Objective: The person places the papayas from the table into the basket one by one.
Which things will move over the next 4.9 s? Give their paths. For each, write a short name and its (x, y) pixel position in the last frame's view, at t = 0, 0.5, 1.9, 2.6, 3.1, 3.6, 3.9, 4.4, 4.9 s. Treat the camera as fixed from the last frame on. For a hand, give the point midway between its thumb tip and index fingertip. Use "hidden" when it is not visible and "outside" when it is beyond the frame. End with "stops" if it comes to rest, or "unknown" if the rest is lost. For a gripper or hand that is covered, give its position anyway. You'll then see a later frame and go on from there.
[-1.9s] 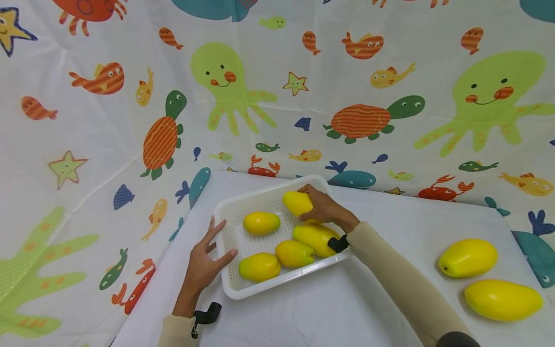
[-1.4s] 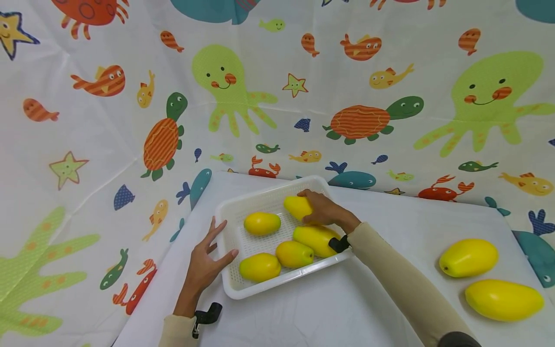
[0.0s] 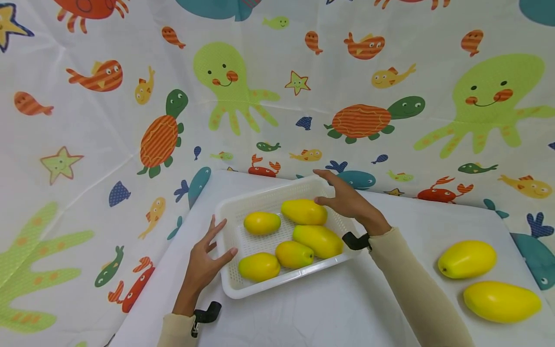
right hand: (310, 185) (324, 182) (393, 179) (415, 189) (440, 202) (461, 214) (469, 219) (476, 227) (473, 233)

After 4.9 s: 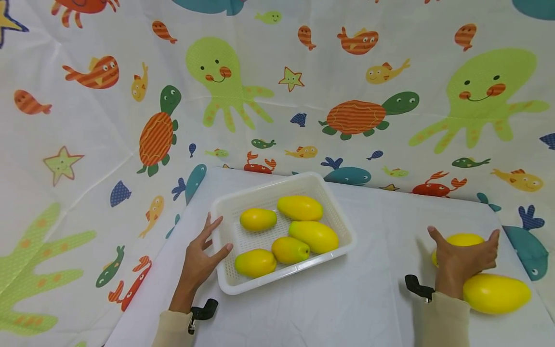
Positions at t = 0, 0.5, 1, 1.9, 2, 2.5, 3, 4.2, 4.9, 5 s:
yellow papaya: (460, 252) (442, 242) (421, 232) (406, 217) (404, 215) (399, 211) (388, 204) (362, 199) (345, 199) (342, 200)
right hand: (468, 229) (446, 229) (423, 226) (404, 210) (401, 208) (395, 203) (383, 197) (355, 197) (336, 198) (333, 199)

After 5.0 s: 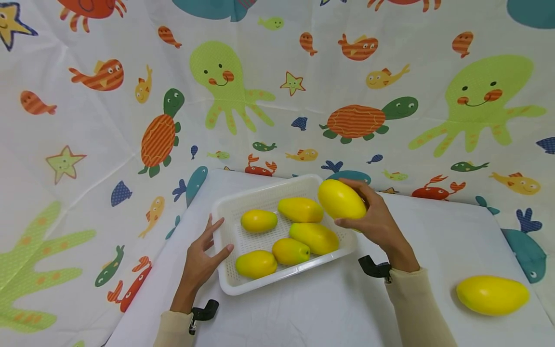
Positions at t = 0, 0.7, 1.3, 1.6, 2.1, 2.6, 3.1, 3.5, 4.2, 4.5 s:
yellow papaya: (343, 201) (320, 204) (306, 207) (302, 208) (296, 212) (291, 215) (287, 218) (284, 221) (280, 227) (280, 227)
right hand: (333, 201) (312, 205) (298, 209) (294, 210) (287, 214) (283, 217) (279, 221) (276, 225) (273, 231) (272, 231)

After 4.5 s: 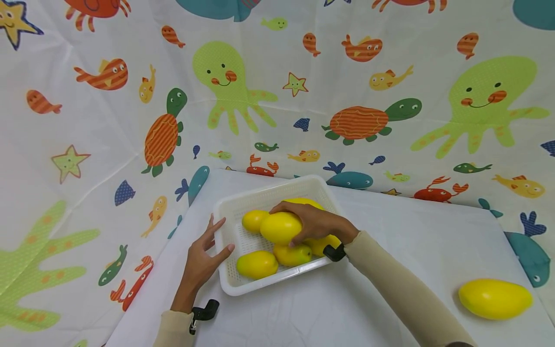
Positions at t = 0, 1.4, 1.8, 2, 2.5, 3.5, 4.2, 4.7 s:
right hand: (274, 232) (267, 231) (266, 231) (267, 230) (267, 232) (267, 230) (279, 214) (288, 208)

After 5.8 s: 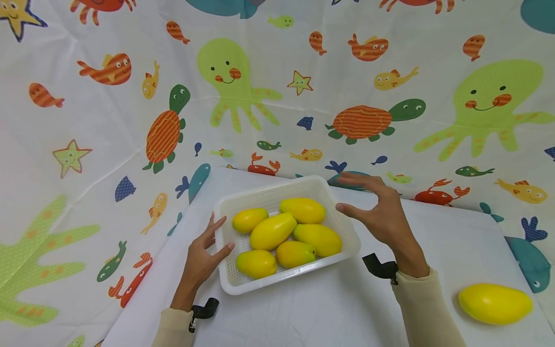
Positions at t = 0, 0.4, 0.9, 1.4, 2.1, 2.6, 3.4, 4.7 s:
long yellow papaya: (495, 303) (495, 303) (495, 303) (495, 303) (495, 303) (495, 303) (495, 303) (482, 288)
right hand: (334, 194) (349, 193) (371, 203) (397, 211) (429, 221) (470, 240) (488, 264) (481, 283)

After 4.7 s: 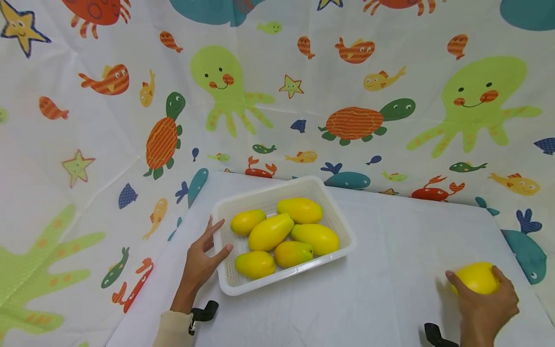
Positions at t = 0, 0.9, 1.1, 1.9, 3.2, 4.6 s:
long yellow papaya: (476, 280) (432, 256) (423, 252) (397, 233) (347, 210) (293, 220)
right hand: (477, 275) (430, 250) (422, 246) (394, 230) (340, 209) (286, 217)

